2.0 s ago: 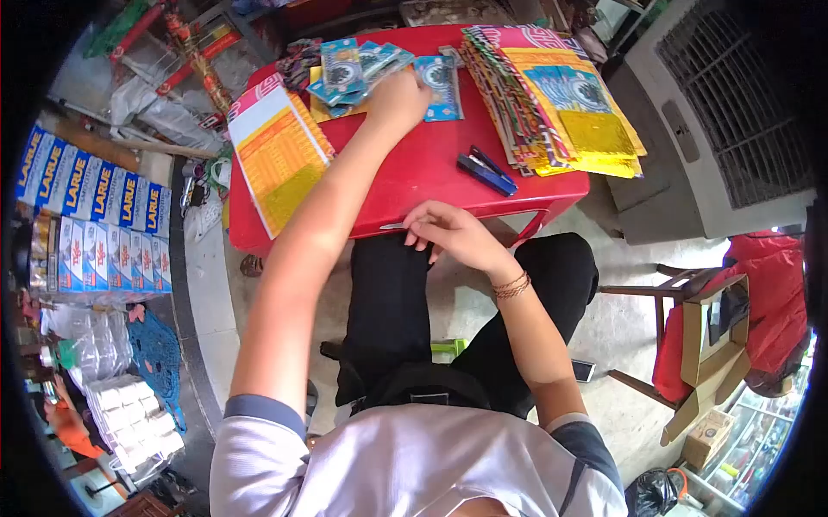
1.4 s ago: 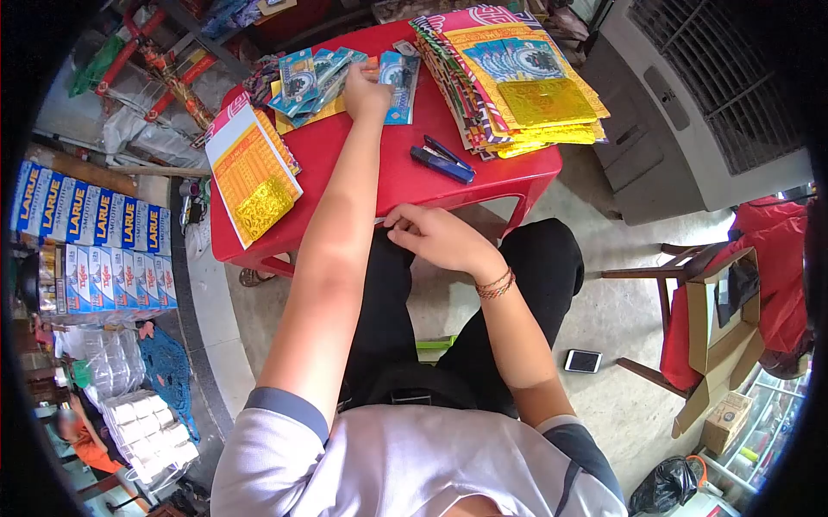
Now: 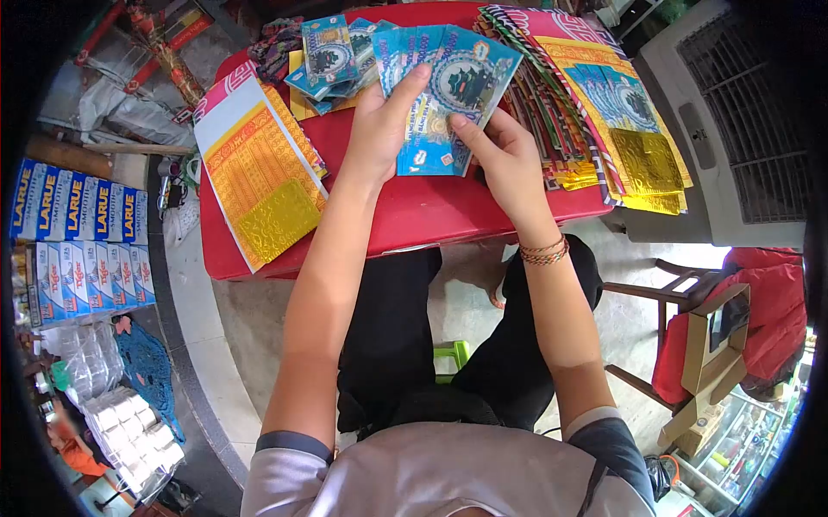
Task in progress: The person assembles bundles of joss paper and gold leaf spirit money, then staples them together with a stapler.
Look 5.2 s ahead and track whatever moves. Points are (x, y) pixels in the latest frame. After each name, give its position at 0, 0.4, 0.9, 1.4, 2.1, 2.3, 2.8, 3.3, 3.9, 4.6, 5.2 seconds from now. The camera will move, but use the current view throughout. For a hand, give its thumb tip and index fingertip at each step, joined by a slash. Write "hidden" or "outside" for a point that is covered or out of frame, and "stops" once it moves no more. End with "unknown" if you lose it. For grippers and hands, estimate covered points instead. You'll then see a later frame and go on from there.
bunch of blue spirit money notes: (445, 98) (445, 107) (439, 100) (445, 100) (455, 105) (454, 104) (458, 105) (462, 109) (462, 113) (489, 229) (439, 127)
small batch of blue spirit money notes: hidden hidden hidden hidden hidden hidden hidden (384, 68) (367, 71) (450, 58) (452, 78)
left hand: (421, 70)/(431, 60) (427, 80)/(437, 73) (415, 75)/(421, 61) (401, 70)/(412, 63) (397, 69)/(406, 64) (400, 71)/(407, 63) (426, 97)/(420, 70) (424, 83)/(424, 71) (407, 77)/(406, 60) (465, 55)/(423, 33) (414, 150)/(412, 126)
right hand: (457, 123)/(453, 109) (460, 127)/(457, 107) (455, 118)/(450, 105) (476, 108)/(475, 89) (475, 110)/(470, 94) (477, 109)/(472, 92) (473, 108)/(473, 90) (482, 108)/(484, 87) (478, 108)/(481, 87) (501, 233)/(472, 165) (456, 142)/(457, 115)

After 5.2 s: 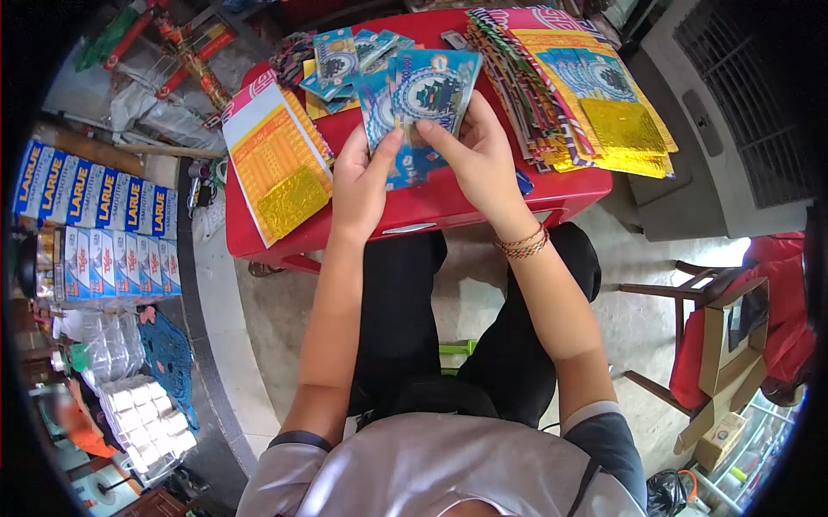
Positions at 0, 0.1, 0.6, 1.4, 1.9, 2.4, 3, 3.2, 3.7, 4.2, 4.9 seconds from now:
bunch of blue spirit money notes: (417, 110) (400, 107) (387, 124) (392, 135) (415, 135) (340, 201) (378, 245) (403, 256) (453, 284) (452, 278) (504, 254)
small batch of blue spirit money notes: (450, 80) (450, 84) (450, 103) stops
orange and white joss paper with gold leaf: (277, 165) (277, 165) (277, 165) (277, 165) (273, 161) (270, 164) (326, 189) (343, 189) (398, 201) (405, 196) (408, 203)
left hand: (397, 131)/(399, 114) (382, 124)/(383, 107) (388, 133)/(374, 119) (385, 138)/(368, 129) (312, 216)/(285, 180) (307, 221)/(296, 195) (367, 285)/(350, 258) (393, 293)/(379, 264) (431, 305)/(419, 271) (422, 297)/(411, 260) (393, 301)/(408, 283)
right hand: (426, 119)/(430, 98) (418, 117)/(419, 102) (402, 134)/(409, 118) (403, 141)/(408, 128) (423, 126)/(421, 126) (346, 193)/(339, 188) (394, 242)/(389, 242) (426, 253)/(423, 253) (481, 286)/(474, 285) (478, 282)/(473, 283) (524, 263)/(518, 259)

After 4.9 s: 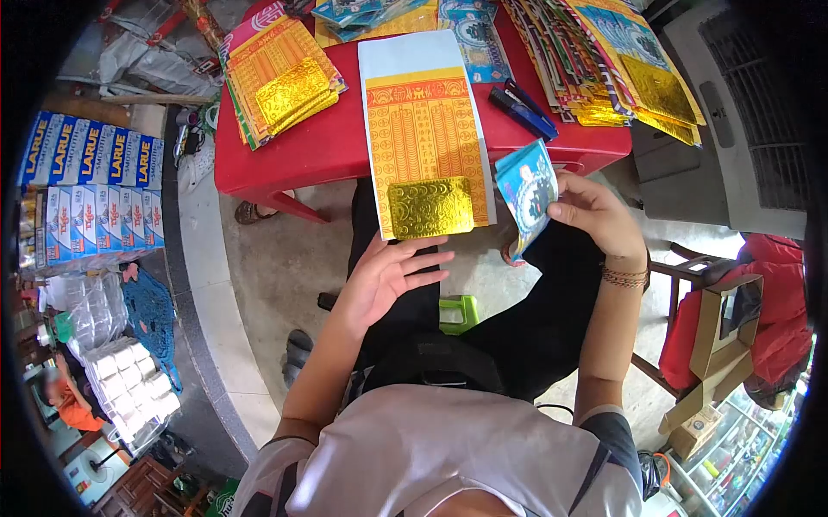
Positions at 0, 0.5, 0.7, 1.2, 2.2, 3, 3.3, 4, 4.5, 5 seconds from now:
bunch of blue spirit money notes: (529, 196) (482, 185) (479, 192) (476, 191) (478, 191) (480, 191) (478, 191) (556, 153) (467, 82) (463, 92)
left hand: (403, 239)/(420, 222) (417, 223)/(424, 205) (419, 220)/(425, 202) (365, 201)/(375, 208) (381, 195)/(381, 202) (438, 233)/(392, 199) (430, 223)/(390, 194) stops
right hand: (551, 208)/(543, 204) (512, 180)/(497, 181) (504, 184)/(492, 186) (497, 184)/(487, 183) (499, 184)/(487, 182) (497, 180)/(486, 179) (496, 181)/(486, 179) (577, 160)/(565, 151) (496, 77)/(487, 81) (492, 99)/(483, 92)

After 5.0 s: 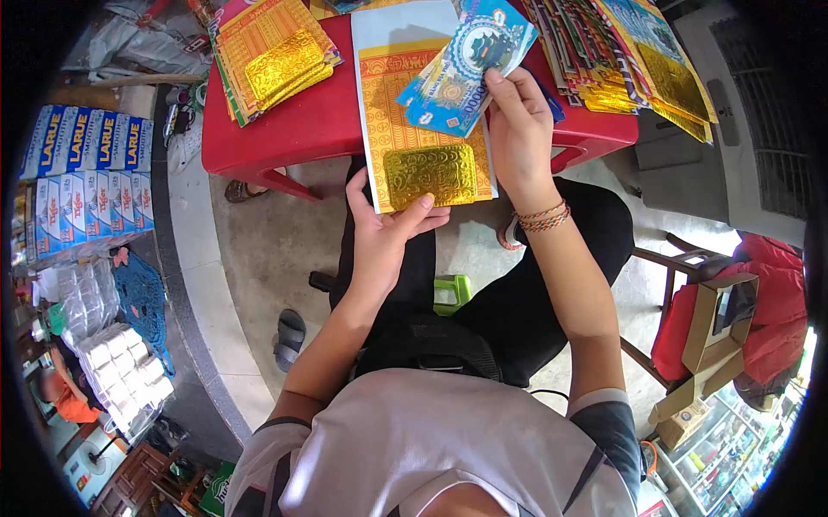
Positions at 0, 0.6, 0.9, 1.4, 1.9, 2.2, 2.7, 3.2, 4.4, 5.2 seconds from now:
bunch of blue spirit money notes: (467, 67) (472, 70) (470, 71) (463, 75) (447, 69) (444, 65) (441, 52) (432, 61) (426, 57) (424, 58)
orange and white joss paper with gold leaf: (420, 111) (423, 113) (424, 113) (425, 115) (420, 116) (420, 113) (432, 150) stops
left hand: (426, 198)/(386, 168) (430, 201)/(395, 171) (428, 198)/(397, 172) (431, 194)/(398, 169) (425, 199)/(410, 178) (414, 205)/(396, 178) (355, 128)/(309, 102) (404, 58)/(399, 53) (402, 54)/(400, 49) (391, 51)/(392, 53)
right hand: (498, 76)/(488, 68) (507, 76)/(496, 72) (504, 75)/(496, 71) (493, 79)/(485, 69) (474, 68)/(472, 55) (469, 63)/(463, 55) (476, 54)/(466, 52) (466, 58)/(458, 59) stops

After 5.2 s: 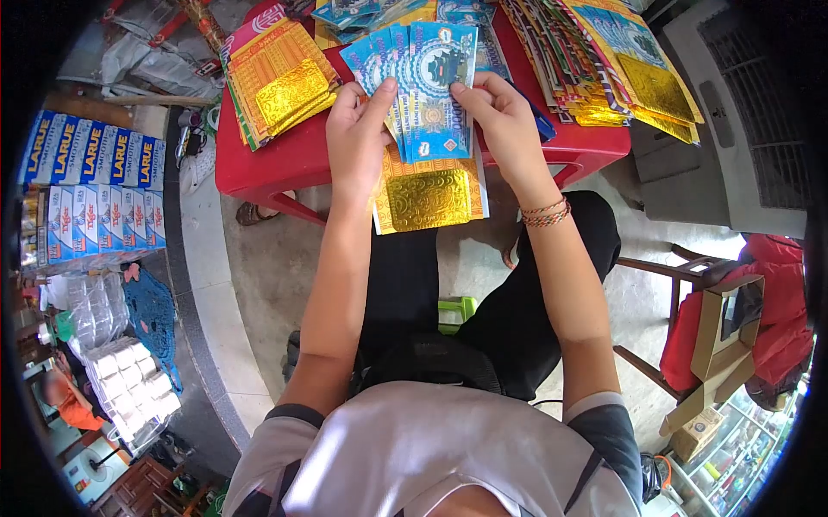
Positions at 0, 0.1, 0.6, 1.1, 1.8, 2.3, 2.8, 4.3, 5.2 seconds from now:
bunch of blue spirit money notes: (419, 85) (419, 86) (422, 84) (423, 86) (420, 88) (418, 86) (416, 86) (413, 106) (423, 102)
orange and white joss paper with gold leaf: (427, 172) (427, 172) (427, 172) (427, 172) (427, 172) (427, 172) (427, 172) (427, 172) (391, 153)
left hand: (389, 80)/(390, 82) (389, 81)/(390, 82) (403, 86)/(395, 74) (408, 89)/(395, 75) (407, 87)/(390, 70) (402, 85)/(387, 72) (412, 94)/(388, 70) (402, 115)/(380, 86) (430, 239)/(410, 194)
right hand: (455, 87)/(452, 89) (455, 86)/(452, 88) (459, 87)/(455, 86) (458, 88)/(455, 87) (451, 93)/(451, 96) (434, 132)/(432, 101) (434, 131)/(435, 96) (411, 64)/(406, 53) (416, 60)/(416, 53)

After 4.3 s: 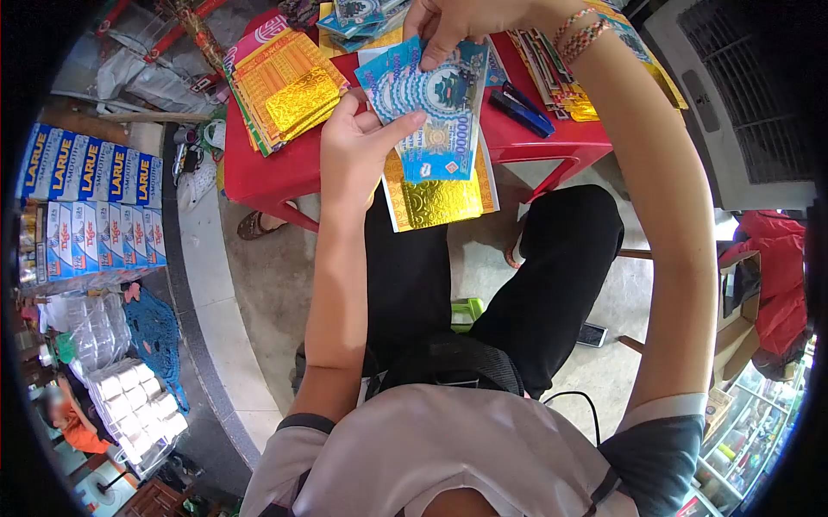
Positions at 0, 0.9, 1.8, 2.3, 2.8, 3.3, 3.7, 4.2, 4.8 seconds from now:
bunch of blue spirit money notes: (430, 106) (433, 104) (426, 114) (424, 123) (426, 137) (427, 139) (426, 139) (428, 138) (433, 137)
orange and white joss paper with gold leaf: (439, 189) (408, 152) (399, 151) (434, 173) (432, 171) (433, 173) (433, 173) (434, 172) (441, 169)
left hand: (420, 115)/(395, 89) (446, 233)/(428, 190) (442, 229)/(411, 173) (441, 227)/(411, 181) (443, 223)/(410, 181) (445, 222)/(414, 179) (448, 222)/(413, 178) (446, 223)/(418, 177) (451, 224)/(432, 162)
right hand: (430, 66)/(423, 57) (426, 65)/(424, 59) (425, 79)/(426, 71) (424, 95)/(428, 86) (427, 119)/(414, 107) (426, 128)/(422, 118) (436, 123)/(429, 111) (430, 106)/(430, 101) (458, 114)/(443, 96)

